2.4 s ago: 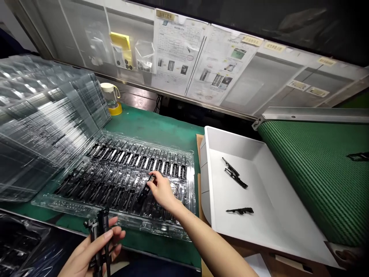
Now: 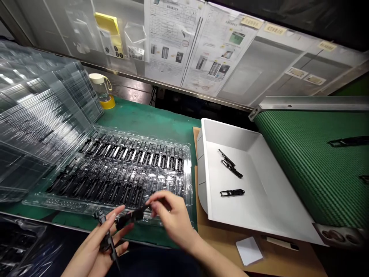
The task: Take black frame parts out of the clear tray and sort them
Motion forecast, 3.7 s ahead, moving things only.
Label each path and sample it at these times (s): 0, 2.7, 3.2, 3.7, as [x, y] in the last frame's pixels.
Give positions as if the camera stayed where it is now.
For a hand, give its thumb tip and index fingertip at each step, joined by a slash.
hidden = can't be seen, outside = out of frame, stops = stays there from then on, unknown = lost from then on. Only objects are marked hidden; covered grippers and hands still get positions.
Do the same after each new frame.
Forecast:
left hand: [119, 216]/[121, 207] [154, 216]/[160, 202] unknown
right hand: [155, 201]/[149, 200] [229, 193]/[229, 190] [229, 174]/[229, 174] [199, 218]/[188, 213]

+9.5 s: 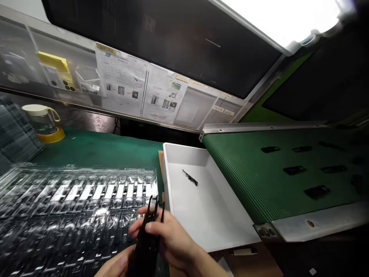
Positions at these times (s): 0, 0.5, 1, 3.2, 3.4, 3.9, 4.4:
bunch of black frame parts: [146, 242] [132, 266] [109, 276] outside outside outside outside
right hand: [147, 228]/[141, 211] [140, 242]/[135, 223] [158, 216]/[154, 209] [147, 232]/[140, 238] [142, 242]/[142, 246] [139, 243]/[139, 250] [137, 251]/[137, 246]

